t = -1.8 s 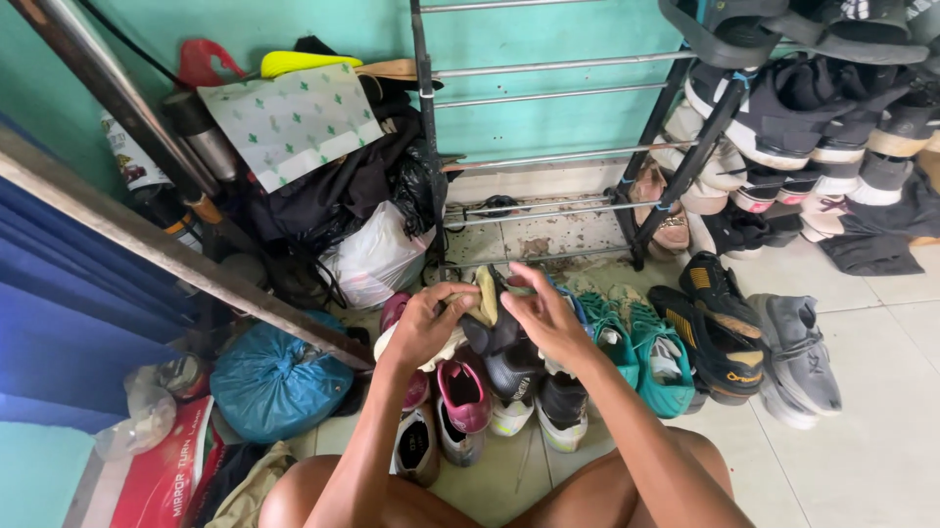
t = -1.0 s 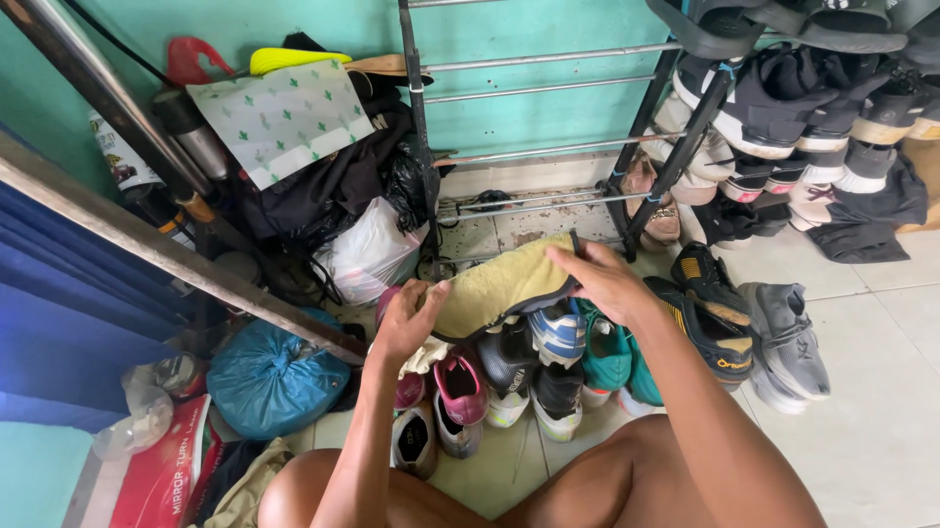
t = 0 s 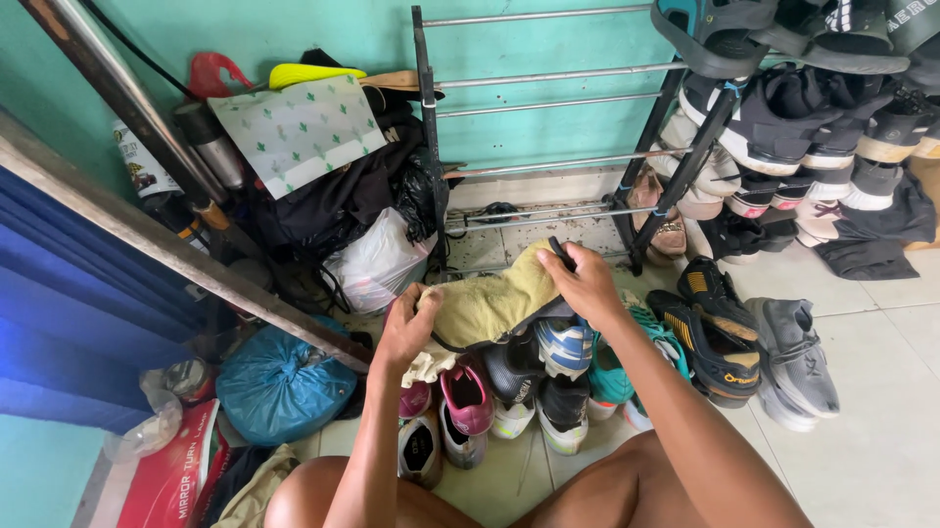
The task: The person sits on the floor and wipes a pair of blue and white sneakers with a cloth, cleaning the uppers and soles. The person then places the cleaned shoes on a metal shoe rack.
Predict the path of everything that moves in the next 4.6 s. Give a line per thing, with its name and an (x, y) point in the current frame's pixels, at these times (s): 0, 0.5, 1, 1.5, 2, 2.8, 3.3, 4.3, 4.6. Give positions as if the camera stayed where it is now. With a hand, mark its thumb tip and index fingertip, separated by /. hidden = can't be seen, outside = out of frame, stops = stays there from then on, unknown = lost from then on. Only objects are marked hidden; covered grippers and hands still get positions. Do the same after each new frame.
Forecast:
yellow cloth with dark edging: (493, 301) (460, 287) (463, 295) (521, 264) (510, 291) (490, 288) (503, 288) (503, 295) (509, 289)
blue and white sneaker: (433, 359) (433, 359) (433, 359) (433, 359) (468, 309) (427, 294) (473, 299) (461, 314) (451, 309)
left hand: (438, 293)/(438, 305) (441, 286)/(432, 289) (436, 289)/(446, 287) (459, 305)/(446, 285) (464, 343)/(450, 312) (475, 347)/(461, 321) (485, 348)/(487, 310) (468, 366)/(453, 327) (469, 362)/(456, 325)
right hand: (540, 252)/(547, 266) (469, 262)/(479, 262) (488, 280)/(507, 250) (521, 272)/(534, 248) (524, 310)/(508, 282) (511, 302)/(481, 278) (529, 312)/(499, 290) (501, 332)/(468, 301) (513, 329)/(486, 294)

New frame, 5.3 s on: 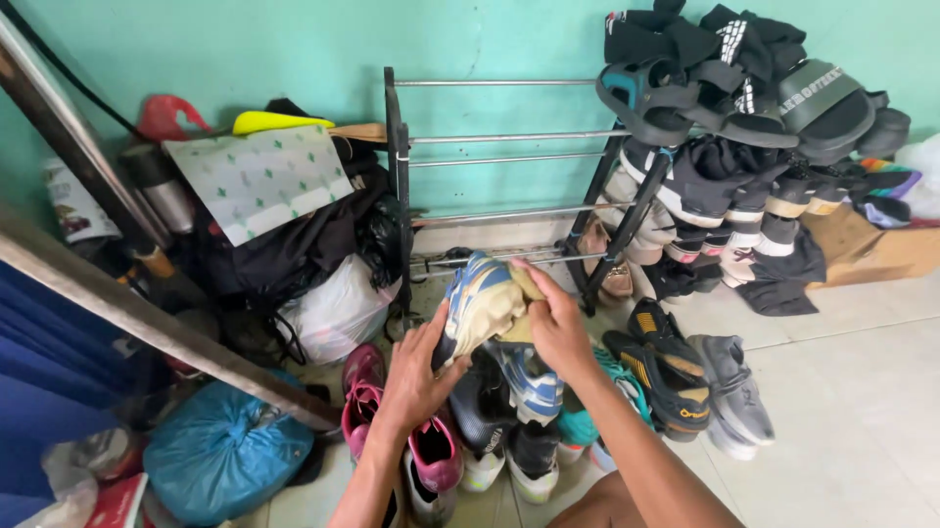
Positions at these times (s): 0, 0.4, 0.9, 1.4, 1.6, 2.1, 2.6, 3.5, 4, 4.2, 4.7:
yellow cloth with dark edging: (521, 298) (457, 305) (468, 327) (450, 345) (449, 320) (469, 304) (451, 313) (480, 291) (501, 284) (483, 310) (456, 319)
blue and white sneaker: (477, 304) (449, 354) (437, 337) (387, 324) (377, 313) (412, 333) (410, 335) (418, 328) (413, 323) (416, 325) (398, 343)
left hand: (466, 363)/(443, 301) (479, 375)/(444, 311) (466, 363)/(419, 313) (371, 334)/(333, 296) (344, 333)/(314, 301) (393, 337)/(357, 325) (391, 346)/(353, 334) (402, 353)/(361, 324) (392, 350)/(349, 326) (405, 355)/(362, 327) (403, 352)/(365, 328)
right hand: (536, 309)/(511, 260) (473, 346)/(426, 327) (475, 345)/(467, 319) (464, 356)/(448, 324) (427, 370)/(427, 304) (470, 347)/(447, 321) (468, 346)/(444, 320) (490, 310)/(473, 281) (528, 298)/(504, 263) (470, 315)/(477, 307) (439, 348)/(430, 318)

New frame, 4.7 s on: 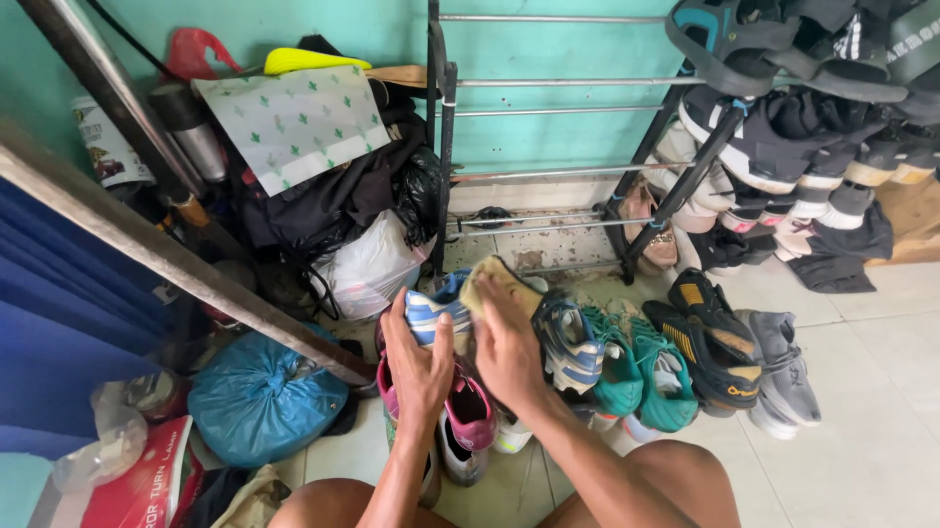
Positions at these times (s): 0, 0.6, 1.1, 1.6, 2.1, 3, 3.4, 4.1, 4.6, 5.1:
yellow cloth with dark edging: (499, 287) (443, 279) (480, 299) (491, 371) (514, 304) (496, 326) (493, 296) (543, 264) (536, 305) (511, 289)
blue and white sneaker: (438, 309) (415, 306) (450, 308) (463, 323) (454, 326) (455, 341) (458, 345) (474, 310) (489, 297) (476, 325)
left hand: (443, 319)/(403, 292) (387, 306)/(415, 286) (411, 296)/(449, 280) (463, 282)/(431, 313) (440, 325)/(431, 333) (452, 376)/(425, 339) (464, 371)/(443, 334) (437, 365)/(428, 320) (441, 356)/(439, 307) (460, 302)/(453, 273)
right hand: (479, 317)/(471, 285) (428, 321)/(414, 285) (478, 295)/(472, 254) (507, 345)/(493, 315) (482, 343)/(472, 317) (499, 340)/(488, 322) (474, 330)/(459, 311) (545, 259)/(542, 255) (530, 257)/(529, 242) (501, 311)/(508, 253)

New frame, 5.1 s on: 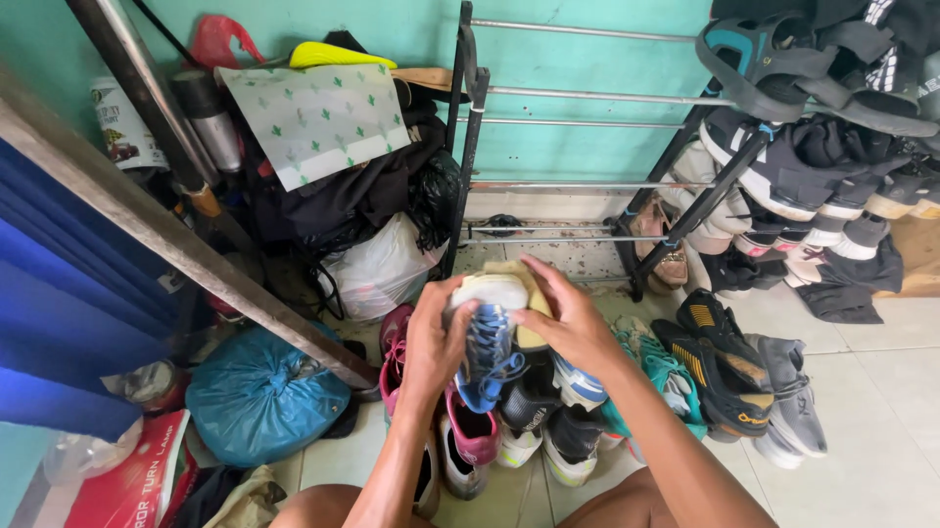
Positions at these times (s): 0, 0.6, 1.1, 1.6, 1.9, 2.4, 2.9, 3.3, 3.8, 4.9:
yellow cloth with dark edging: (526, 298) (496, 284) (516, 281) (516, 322) (514, 325) (516, 323) (498, 310) (503, 300) (522, 329) (557, 320)
blue and white sneaker: (488, 333) (483, 355) (493, 361) (489, 359) (492, 360) (498, 359) (481, 368) (482, 362) (474, 355) (481, 334)
left hand: (473, 308)/(467, 278) (485, 303)/(484, 286) (494, 288)/(484, 295) (470, 297)/(467, 302) (476, 297)/(472, 306) (494, 298)/(481, 303) (478, 309)/(485, 289) (480, 302)/(483, 291) (456, 301)/(467, 291) (439, 349)/(433, 330)
right hand: (514, 320)/(524, 260) (500, 309)/(494, 274) (521, 305)/(516, 273) (519, 331)/(512, 316) (521, 351)/(508, 309) (520, 349)/(514, 314) (497, 350)/(489, 319) (504, 343)/(491, 310) (541, 346)/(525, 316) (576, 332)/(564, 299)

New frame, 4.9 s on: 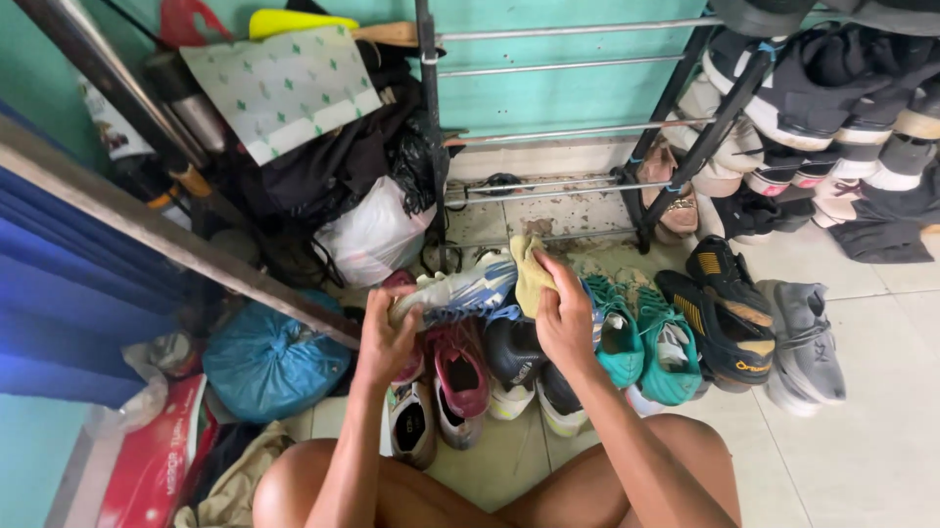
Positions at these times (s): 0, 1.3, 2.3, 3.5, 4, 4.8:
yellow cloth with dark edging: (530, 273) (498, 261) (498, 252) (508, 263) (496, 280) (516, 249)
blue and white sneaker: (460, 292) (469, 308) (469, 310) (477, 298) (470, 304) (479, 305)
left hand: (418, 309)/(412, 290) (444, 354)/(444, 320) (451, 361)/(449, 328) (474, 336)/(452, 280) (468, 342)/(450, 290) (472, 345)/(458, 292)
right hand: (551, 284)/(536, 251) (505, 294)/(482, 278) (501, 271)/(489, 278) (508, 282)/(499, 277) (486, 311)/(470, 301) (504, 273)/(496, 277)

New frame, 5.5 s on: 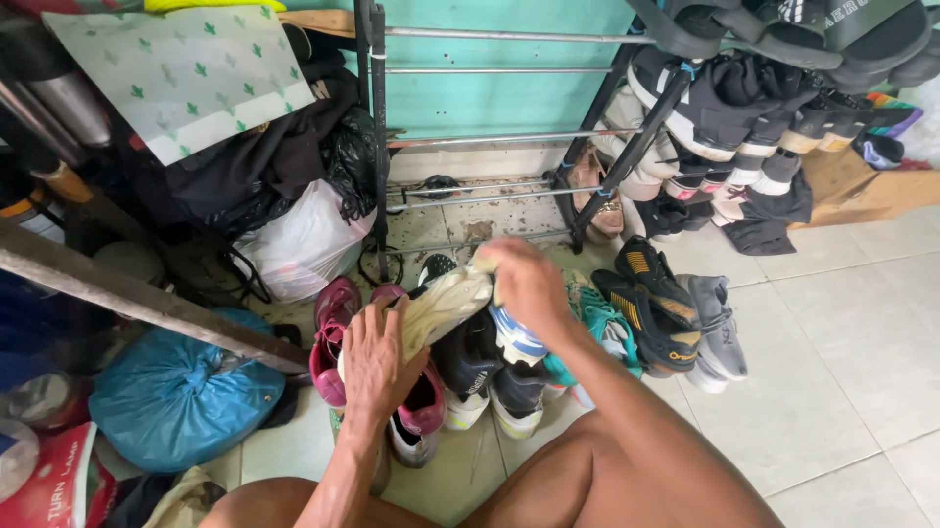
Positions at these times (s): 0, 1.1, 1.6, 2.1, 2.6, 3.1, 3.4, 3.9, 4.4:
yellow cloth with dark edging: (483, 264) (485, 260) (480, 263) (463, 260) (452, 263) (441, 266) (433, 268) (451, 279) (433, 265)
blue and white sneaker: (439, 307) (439, 307) (440, 306) (432, 310) (433, 312) (414, 288) (399, 293) (404, 295) (392, 284)
left hand: (423, 357)/(402, 305) (427, 356)/(403, 303) (427, 361)/(405, 306) (424, 359)/(405, 305) (423, 358)/(410, 304) (410, 333)/(384, 281) (401, 339)/(375, 289) (403, 339)/(381, 293) (397, 329)/(364, 282)
right hand: (496, 267)/(472, 255) (490, 255)/(483, 241) (480, 259)/(485, 267) (458, 269)/(444, 257) (453, 278)/(450, 265) (441, 282)/(440, 276) (419, 291)/(417, 291) (441, 278)/(443, 269) (425, 264)/(429, 256)

